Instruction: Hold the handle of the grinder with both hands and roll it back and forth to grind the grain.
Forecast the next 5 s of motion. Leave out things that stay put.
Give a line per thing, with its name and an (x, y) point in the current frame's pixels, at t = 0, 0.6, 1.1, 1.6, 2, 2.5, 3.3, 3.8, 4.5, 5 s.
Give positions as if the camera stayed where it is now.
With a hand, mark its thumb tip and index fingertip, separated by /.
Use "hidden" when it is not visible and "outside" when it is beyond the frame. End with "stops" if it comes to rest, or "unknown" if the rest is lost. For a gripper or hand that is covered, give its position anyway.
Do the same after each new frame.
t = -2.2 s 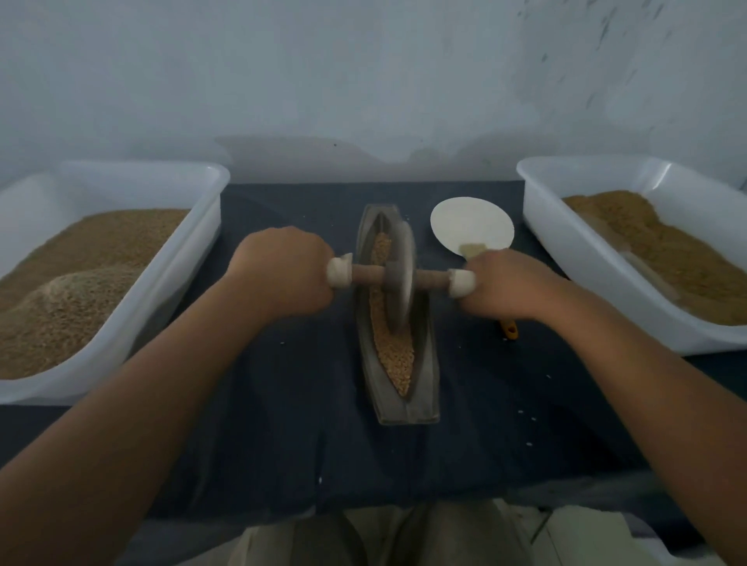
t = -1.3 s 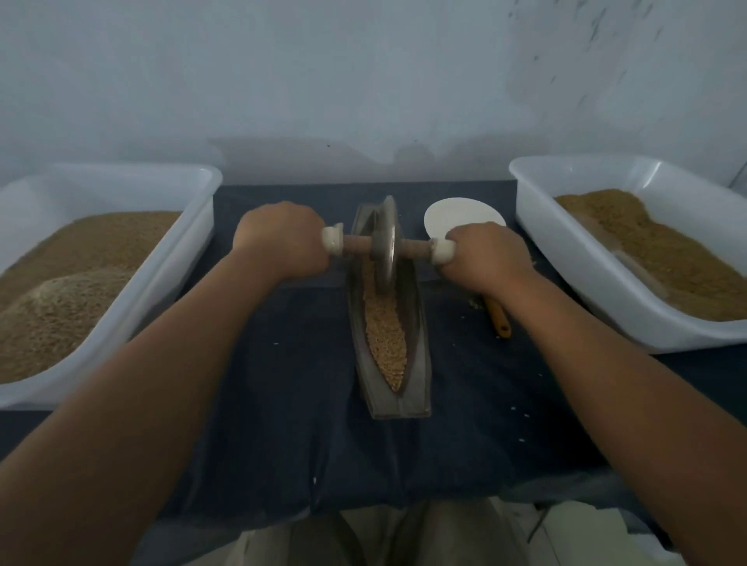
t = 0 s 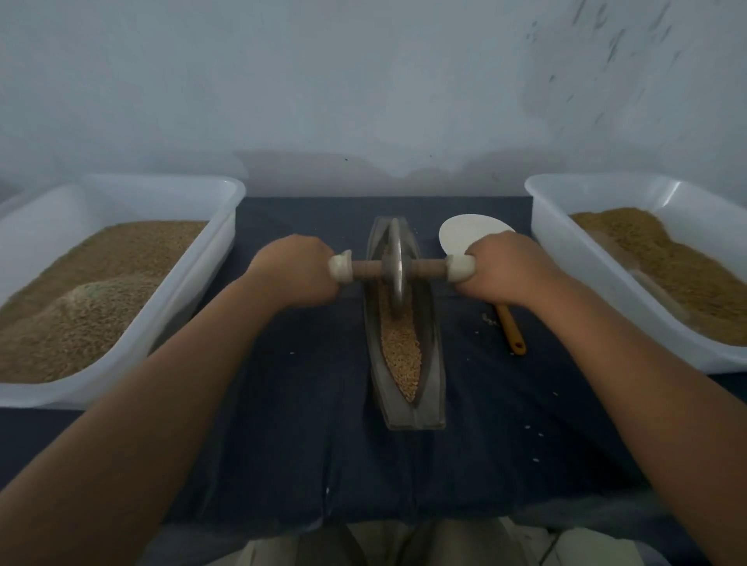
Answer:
metal grinding wheel with wooden handle: (397, 268) (400, 271) (396, 256) (397, 255) (406, 308) (415, 315) (393, 265) (406, 295) (400, 263) (399, 292)
left hand: (337, 284)/(321, 287) (340, 284)/(322, 285) (348, 263)/(319, 273) (341, 265)/(317, 269) (321, 328)/(304, 331) (321, 323)/(307, 323) (334, 283)/(316, 288) (330, 304)/(310, 311) (335, 273)/(319, 278) (331, 304)/(310, 310)
right hand: (454, 274)/(480, 284) (460, 284)/(477, 289) (458, 263)/(475, 270) (456, 260)/(476, 268) (477, 335)/(493, 329) (484, 347)/(493, 342) (462, 273)/(477, 276) (470, 310)/(488, 311) (457, 273)/(478, 279) (467, 298)/(487, 302)

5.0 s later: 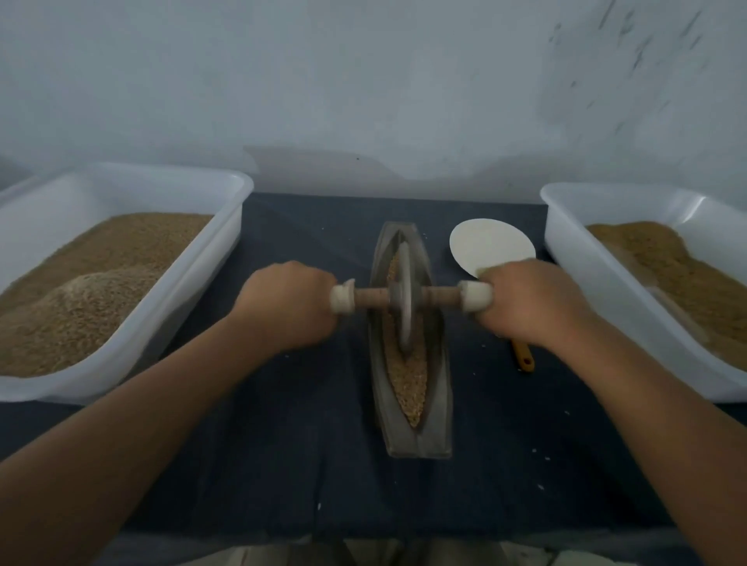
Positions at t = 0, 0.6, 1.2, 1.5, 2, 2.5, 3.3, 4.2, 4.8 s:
metal grinding wheel with wooden handle: (405, 298) (410, 297) (408, 299) (418, 299) (411, 277) (404, 265) (415, 329) (403, 268) (403, 265)
left hand: (334, 306)/(312, 311) (339, 299)/(315, 306) (338, 305)/(312, 312) (338, 300)/(317, 303) (351, 273)/(326, 282) (351, 264)/(324, 275) (331, 336)/(301, 341) (346, 273)/(324, 277) (344, 269)/(325, 275)
right hand: (475, 308)/(496, 313) (473, 312)/(493, 318) (474, 307)/(492, 312) (477, 315)/(498, 320) (470, 289)/(488, 299) (470, 273)/(487, 281) (492, 344)/(513, 344) (465, 271)/(489, 284) (465, 272)/(485, 284)

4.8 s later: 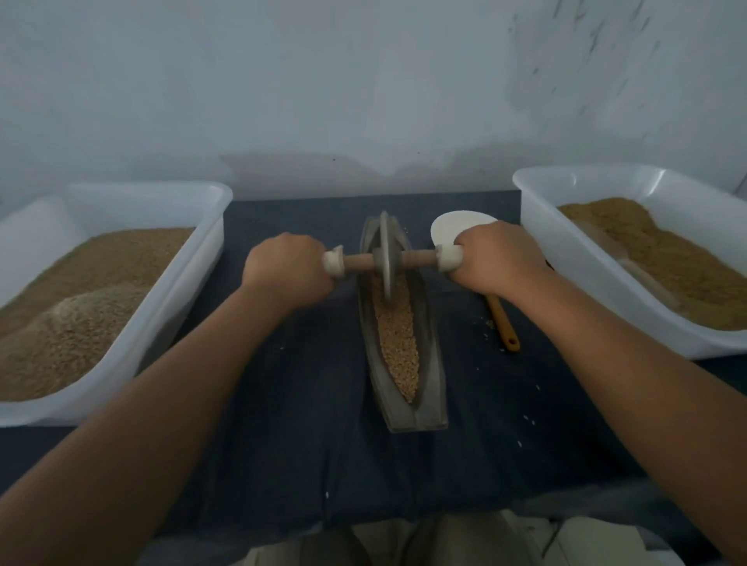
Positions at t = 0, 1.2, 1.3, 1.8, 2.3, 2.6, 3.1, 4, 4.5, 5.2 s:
metal grinding wheel with wooden handle: (386, 260) (399, 270) (402, 301) (399, 286) (390, 266) (402, 306) (398, 321) (390, 256) (393, 257) (393, 271)
left hand: (330, 269)/(311, 277) (329, 277)/(313, 282) (320, 313)/(302, 319) (325, 297)/(307, 303) (328, 276)/(309, 286) (329, 311)/(299, 320) (321, 335)/(289, 343) (343, 262)/(315, 270) (335, 258)/(312, 266) (327, 280)/(308, 286)
right hand: (447, 261)/(467, 271) (450, 282)/(471, 288) (468, 312)/(486, 314) (457, 294)/(476, 298) (451, 265)/(470, 271) (463, 318)/(487, 321) (478, 325)/(498, 324) (449, 262)/(468, 270) (443, 265)/(465, 274) (455, 279)/(473, 285)

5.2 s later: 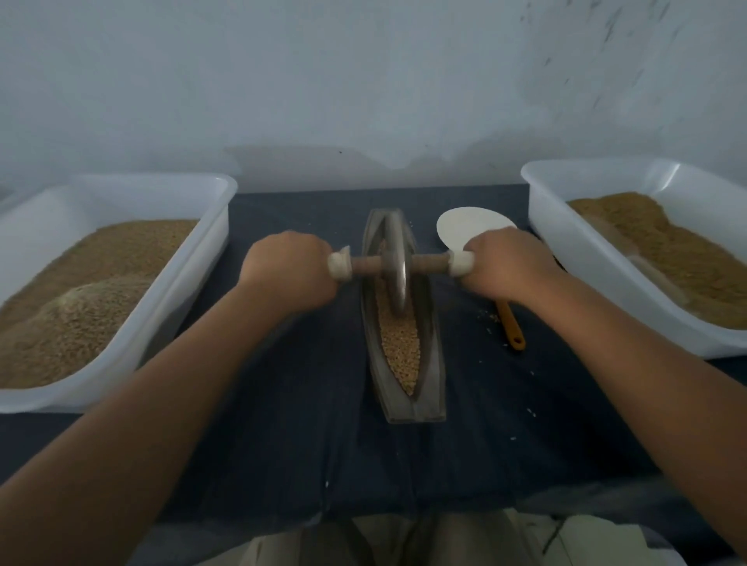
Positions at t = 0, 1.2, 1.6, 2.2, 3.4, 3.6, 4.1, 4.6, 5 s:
metal grinding wheel with wooden handle: (397, 265) (396, 294) (400, 255) (398, 254) (399, 276) (398, 307) (401, 314) (403, 307) (397, 259)
left hand: (331, 273)/(311, 279) (324, 312)/(303, 316) (333, 263)/(320, 263) (335, 264)/(316, 271) (332, 288)/(309, 293) (325, 321)/(296, 331) (323, 325)/(294, 334) (323, 321)/(297, 327) (329, 272)/(314, 277)
right hand: (460, 274)/(477, 280) (474, 301)/(493, 303) (453, 272)/(473, 277) (451, 253)/(474, 266) (464, 286)/(482, 291) (479, 316)/(498, 315) (482, 320)/(500, 323) (481, 319)/(497, 318) (455, 264)/(475, 273)

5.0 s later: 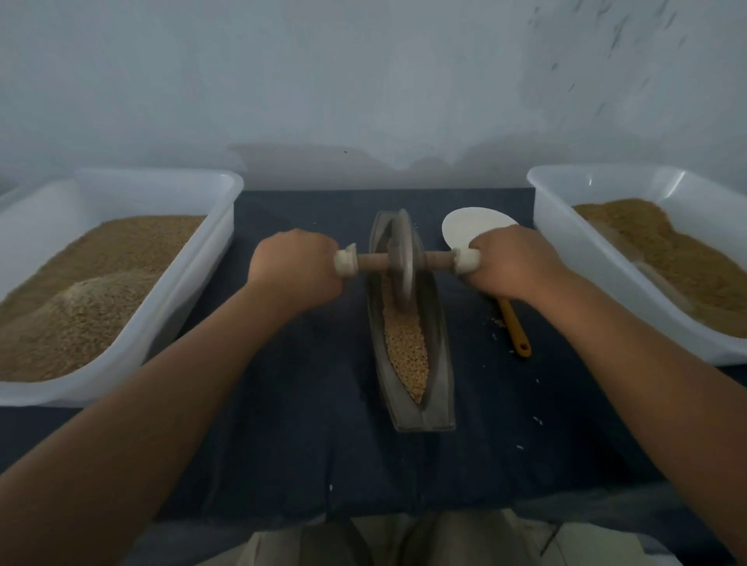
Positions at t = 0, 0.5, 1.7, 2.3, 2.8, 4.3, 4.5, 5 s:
metal grinding wheel with wooden handle: (403, 260) (400, 248) (404, 258) (404, 268) (397, 260) (410, 326) (399, 282) (404, 306)
left hand: (335, 272)/(319, 277) (339, 256)/(323, 261) (345, 263)/(324, 269) (333, 275)/(318, 277) (339, 256)/(317, 275) (322, 342)/(299, 348) (335, 286)/(312, 298) (326, 321)/(304, 328)
right hand: (460, 266)/(481, 275) (471, 254)/(479, 262) (466, 270)/(479, 278) (463, 275)/(483, 285) (460, 261)/(476, 266) (498, 339)/(508, 333) (463, 287)/(486, 292) (483, 324)/(499, 319)

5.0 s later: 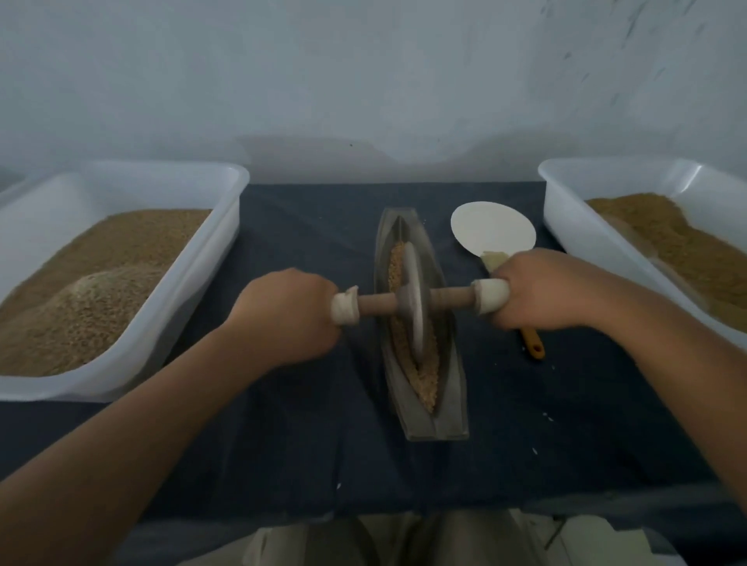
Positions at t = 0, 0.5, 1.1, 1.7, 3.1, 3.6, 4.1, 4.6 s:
metal grinding wheel with wooden handle: (413, 301) (425, 311) (412, 315) (424, 320) (408, 271) (415, 296) (429, 309) (416, 311)
left hand: (334, 317)/(311, 323) (332, 326)/(311, 326) (332, 330)/(304, 339) (332, 336)/(304, 338) (338, 281)/(320, 289) (340, 311)/(316, 318) (335, 325)/(316, 325) (327, 342)/(308, 340)
right hand: (494, 320)/(510, 315) (511, 342)/(513, 328) (507, 333)/(499, 329) (514, 345)/(520, 335) (484, 281)/(496, 283) (493, 314)/(507, 313) (509, 350)/(517, 337) (506, 332)/(501, 328)

